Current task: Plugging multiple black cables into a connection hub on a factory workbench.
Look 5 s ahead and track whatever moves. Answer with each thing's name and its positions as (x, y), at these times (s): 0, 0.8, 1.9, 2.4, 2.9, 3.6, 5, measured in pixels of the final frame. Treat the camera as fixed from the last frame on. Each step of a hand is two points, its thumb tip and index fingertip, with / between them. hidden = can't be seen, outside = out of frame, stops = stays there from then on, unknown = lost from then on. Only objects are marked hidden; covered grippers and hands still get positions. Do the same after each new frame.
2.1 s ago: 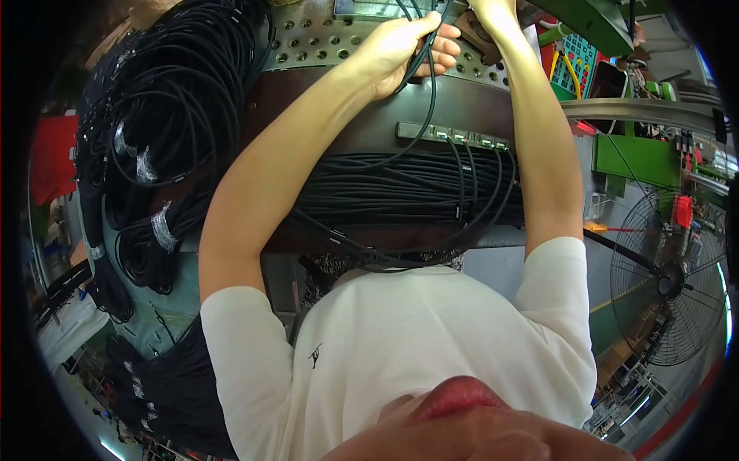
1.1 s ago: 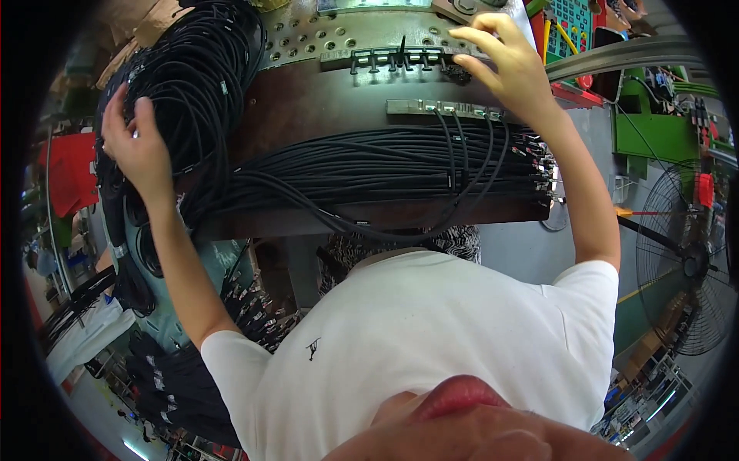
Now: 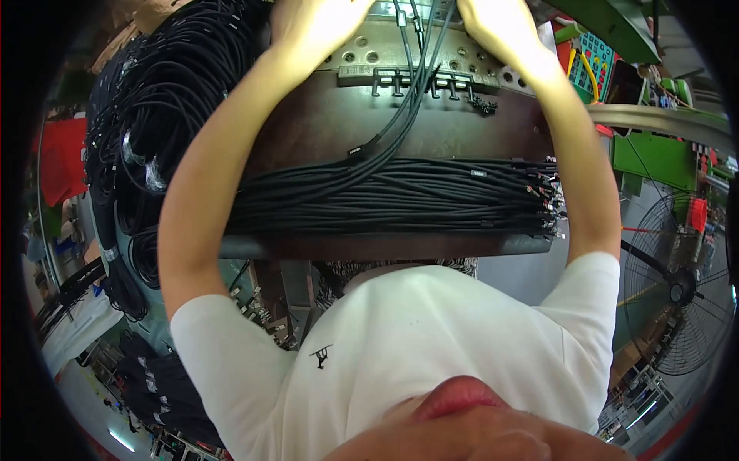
slotted metal fixture bar: (418, 77) (418, 77) (418, 77) (418, 77) (418, 77) (431, 98) (462, 115)
left hand: outside outside (290, 251)/(283, 234) (288, 237)/(285, 224) (343, 314)/(346, 292) (372, 95)/(357, 83) (532, 215)/(507, 221)
right hand: outside (460, 5)/outside (500, 239)/(510, 223) (502, 225)/(502, 216) (585, 209)/(590, 197) (449, 91)/(459, 89) (487, 234)/(487, 222)

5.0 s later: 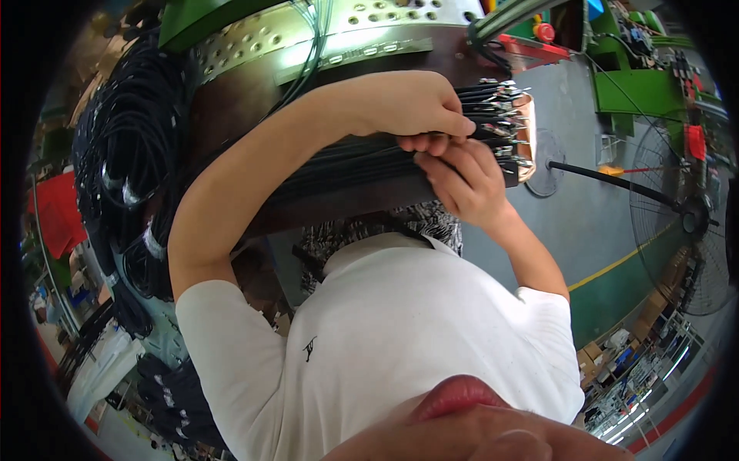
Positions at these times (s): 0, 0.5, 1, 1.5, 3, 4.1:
slotted metal fixture bar: (356, 56) (356, 56) (348, 71) (326, 111) stops
bunch of black cables: (445, 138) (369, 141) (315, 146) (303, 146) (314, 152) (341, 173)
left hand: (467, 134)/(443, 149) (383, 157)/(398, 151) (325, 148)/(353, 156) (303, 139)/(341, 136) (339, 125)/(360, 146) (385, 116)/(383, 183)
right hand: (435, 173)/(425, 157) (410, 90)/(368, 104) (381, 69)/(379, 56) (346, 109)/(342, 102) (371, 119)/(345, 107) (410, 79)/(396, 67)

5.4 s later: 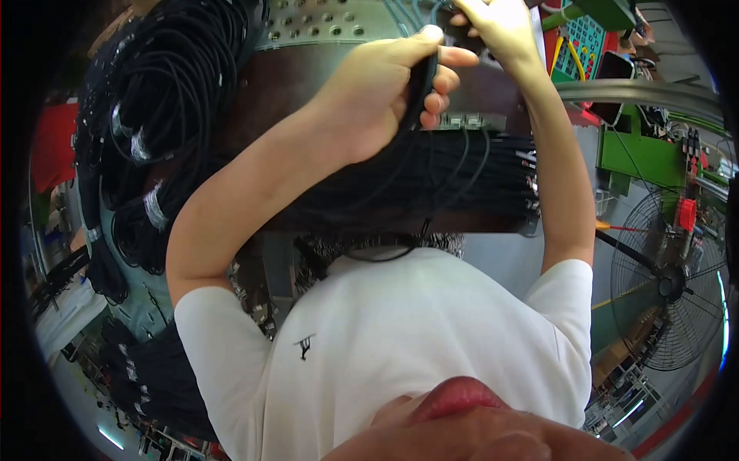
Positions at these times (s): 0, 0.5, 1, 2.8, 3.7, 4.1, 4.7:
slotted metal fixture bar: (462, 121) (462, 121) (419, 123) hidden hidden hidden hidden
bunch of black cables: (453, 190) (453, 190) (424, 194) (380, 64) (364, 76) stops
left hand: (439, 32)/(467, 63) (102, 87)/(145, 89) (386, 127)/(376, 118) outside (281, 210)/(276, 191) (279, 208)/(277, 196) (412, 266)/(426, 222)
right hand: (456, 2)/outside (447, 57)/(460, 49) (452, 120)/(455, 118) outside (484, 227)/(493, 212) (489, 217)/(496, 203) (461, 132)/(468, 101)

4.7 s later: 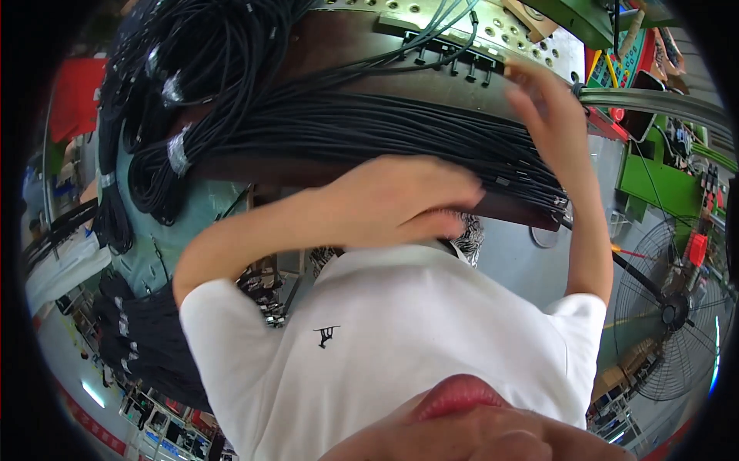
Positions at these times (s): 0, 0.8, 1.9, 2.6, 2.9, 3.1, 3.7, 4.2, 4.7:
slotted metal fixture bar: (442, 40) (457, 39) (474, 104) (446, 99) (444, 97) (446, 100) (449, 102) (465, 104) (465, 104)
bunch of black cables: hidden hidden (486, 138) (418, 130) (415, 129) (418, 128) (424, 133) (433, 152) (449, 140)
left hand: (440, 237)/(456, 196) (311, 103)/(307, 89) (466, 167)/(474, 170) (413, 134)/(438, 134) (415, 136)/(440, 148) (418, 137)/(441, 152) (423, 140)/(444, 159) (429, 139)/(455, 156) (456, 143)/(465, 175)
right hand: (497, 114)/(506, 86) (516, 75)/(522, 60) (485, 122)/(462, 120) (449, 103)/(460, 94) (448, 105)/(460, 99) (455, 104)/(461, 97) (459, 105)/(460, 100) (498, 99)/(494, 85) (474, 127)/(472, 110)

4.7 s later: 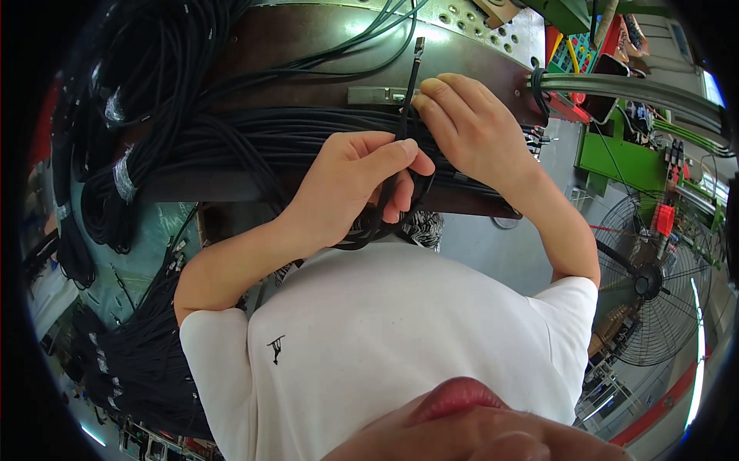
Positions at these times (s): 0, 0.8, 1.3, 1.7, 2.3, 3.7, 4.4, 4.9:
slotted metal fixture bar: hidden hidden hidden hidden hidden outside (403, 29) (403, 29)
bunch of black cables: (344, 51) (344, 51) (344, 51) (344, 51) (358, 39) (391, 24) hidden hidden
bunch of black cables: (404, 144) (434, 163) (437, 148) (453, 165) (449, 175) (448, 169) (421, 150) (368, 45)
left hand: (411, 143)/(423, 176) (445, 137)/(455, 178) (410, 157)/(452, 184) (460, 204)/(467, 222) outside outside/(382, 24) (417, 124)/(412, 138) outside
right hand: (431, 122)/(428, 104) (455, 130)/(460, 110) (458, 108)/(464, 99) (473, 108)/(474, 97) (479, 114)/(479, 104) outside (428, 98)/(426, 80) outside

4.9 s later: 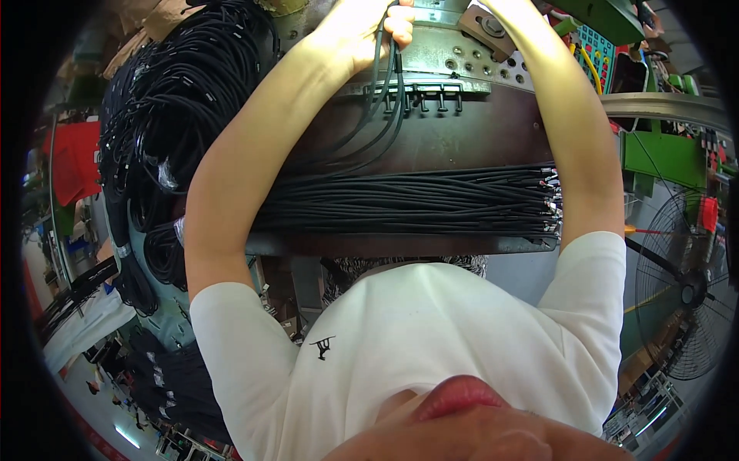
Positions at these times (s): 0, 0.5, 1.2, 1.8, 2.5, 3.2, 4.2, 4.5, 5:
slotted metal fixture bar: (416, 83) (416, 83) (416, 83) (416, 83) (416, 83) (416, 83) (446, 107) (437, 105) (437, 105)
bunch of black cables: (383, 104) (400, 115) (409, 120) stops
black plastic comb-shaped runner: (416, 96) (416, 96) (416, 96) (416, 96) (416, 96) (416, 96) (437, 82) (516, 139) hidden
left hand: outside outside (380, 8)/outside (352, 120)/(345, 55) (303, 238)/(298, 222) (358, 307)/(368, 292) (392, 114)/(387, 92) (349, 151)/(340, 110) (281, 178)/(286, 169)
right hand: outside outside (439, 12)/outside (538, 110)/(549, 78) (510, 232)/(518, 218) (604, 189)/(615, 174) (451, 65)/(465, 85) (538, 150)/(555, 153) (496, 250)/(502, 243)

